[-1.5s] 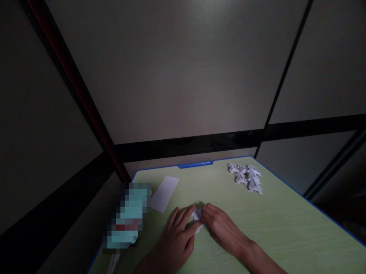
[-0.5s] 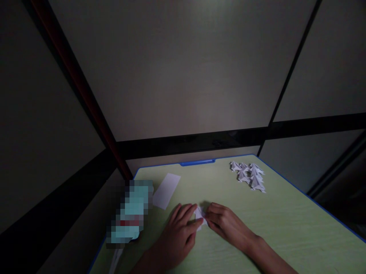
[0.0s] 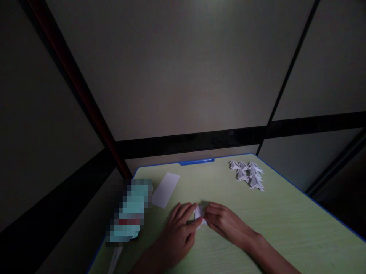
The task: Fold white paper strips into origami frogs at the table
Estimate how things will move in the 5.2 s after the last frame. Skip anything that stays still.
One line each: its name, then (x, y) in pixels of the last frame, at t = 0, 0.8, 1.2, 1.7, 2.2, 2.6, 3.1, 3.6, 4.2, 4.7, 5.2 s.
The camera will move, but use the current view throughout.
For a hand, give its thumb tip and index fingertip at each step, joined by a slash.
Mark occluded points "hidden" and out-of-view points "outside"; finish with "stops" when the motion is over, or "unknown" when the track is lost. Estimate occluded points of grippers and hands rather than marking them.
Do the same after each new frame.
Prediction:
left hand: (188, 231)/(206, 220) (192, 232)/(205, 214) (194, 234)/(206, 217) (195, 235)/(207, 217) stops
right hand: (204, 221)/(205, 226) (214, 220)/(207, 230) (215, 215)/(201, 216) (212, 217)/(205, 223) (212, 215)/(197, 210) (208, 215)/(197, 213) (209, 215)/(203, 220) (209, 218)/(195, 208) (213, 220)/(201, 222) (217, 226)/(206, 226) (217, 224)/(207, 231)

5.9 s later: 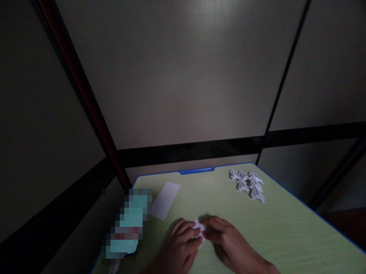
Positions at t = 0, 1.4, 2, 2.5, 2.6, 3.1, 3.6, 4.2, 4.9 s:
white origami frog: (200, 229) (200, 229) (201, 228) (233, 194) (241, 192) stops
white paper strip: (166, 200) (166, 200) (166, 200) (166, 200) (166, 200) (166, 200) (167, 199) (178, 204) (196, 205)
left hand: (197, 250)/(209, 242) (188, 237)/(197, 228) (186, 235)/(195, 227) (185, 234)/(194, 229) (185, 234)/(194, 229) (184, 232)/(193, 229) (180, 227)/(177, 207) (167, 226)/(178, 216) (182, 215)/(184, 220)
right hand: (213, 239)/(200, 241) (207, 237)/(208, 233) (212, 230)/(209, 235) (241, 201)/(241, 205) (248, 199)/(247, 203) (250, 198)/(251, 203) (236, 206)/(237, 212) (227, 211)/(230, 219) (222, 208)/(225, 212)

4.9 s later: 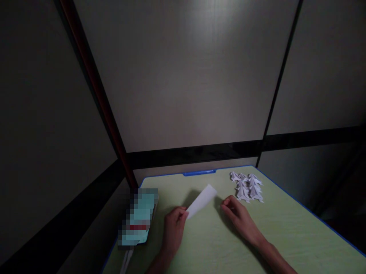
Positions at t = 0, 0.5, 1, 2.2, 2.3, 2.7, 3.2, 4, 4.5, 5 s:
white paper strip: (200, 202) (208, 206) (199, 217) (206, 213) (206, 213) (206, 212) stops
left hand: (186, 210)/(189, 216) (198, 209)/(197, 209) (192, 201)/(192, 205) (208, 211)/(210, 208) (209, 212)/(211, 210) (202, 207)/(205, 207) (203, 207)/(206, 207) (202, 207)/(204, 210) (199, 205)/(202, 211) (199, 205)/(202, 211)
right hand: (223, 205)/(225, 209) (212, 208)/(217, 207) (213, 207)/(210, 207) (210, 208)/(215, 216) (210, 208)/(215, 215) (210, 207)/(213, 213) (210, 207)/(213, 215) (209, 207)/(213, 215) (210, 206)/(210, 213) (210, 206)/(210, 213)

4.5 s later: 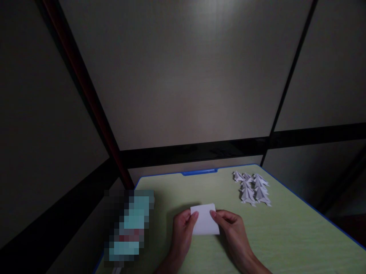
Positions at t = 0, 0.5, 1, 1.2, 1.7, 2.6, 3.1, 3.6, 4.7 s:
white paper strip: (204, 219) (204, 219) (204, 219) (204, 219) (204, 220) (207, 222) (211, 227) (211, 235) (204, 217)
left hand: (198, 212)/(202, 218) (199, 211)/(202, 217) (199, 211)/(203, 215) (199, 211)/(203, 215) (198, 211)/(202, 217) (203, 216)/(200, 206) (204, 218)/(203, 218) (209, 222)/(206, 229) (199, 212)/(197, 221)
right hand: (212, 213)/(211, 221) (211, 213)/(212, 221) (212, 213)/(210, 220) (212, 213)/(211, 220) (212, 213)/(211, 221) (213, 212)/(228, 218) (215, 211)/(228, 218) (210, 217)/(221, 215) (214, 208)/(226, 213)

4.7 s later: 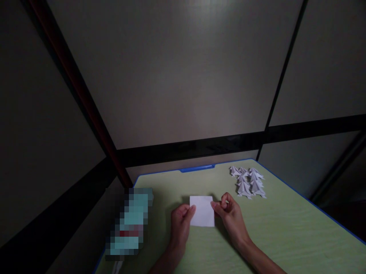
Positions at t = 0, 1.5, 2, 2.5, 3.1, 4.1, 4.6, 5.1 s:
white paper strip: (202, 212) (212, 222) (208, 234) (203, 224) (219, 239) (238, 224) (207, 239) (203, 232)
left hand: (197, 206)/(196, 215) (211, 220)/(209, 227) (202, 211)/(199, 226) (197, 206)/(196, 220) (212, 222)/(208, 224) (201, 214)/(203, 222) (204, 212)/(200, 223) (195, 209)/(193, 222)
right hand: (212, 202)/(223, 207) (212, 203)/(216, 212) (204, 212)/(214, 224) (208, 207)/(220, 219) (210, 209)/(217, 219) (225, 198)/(229, 206) (205, 215)/(210, 226) (209, 216)/(216, 224)

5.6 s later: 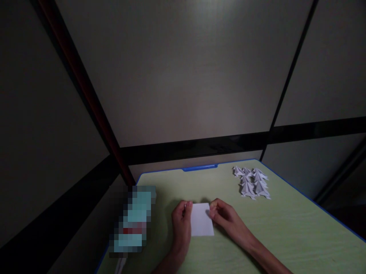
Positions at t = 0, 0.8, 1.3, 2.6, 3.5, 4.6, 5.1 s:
white paper strip: (202, 219) (207, 214) (199, 207) (209, 211) stops
left hand: (193, 201)/(191, 214) (204, 208)/(204, 212) (196, 203)/(197, 201) (207, 211)/(206, 204) (207, 211)/(204, 205) stops
right hand: (209, 212)/(214, 216) (211, 206)/(220, 216) (211, 215)/(208, 213) (215, 204)/(218, 211) (210, 208)/(215, 215) (210, 208)/(214, 216) (213, 206)/(216, 213)

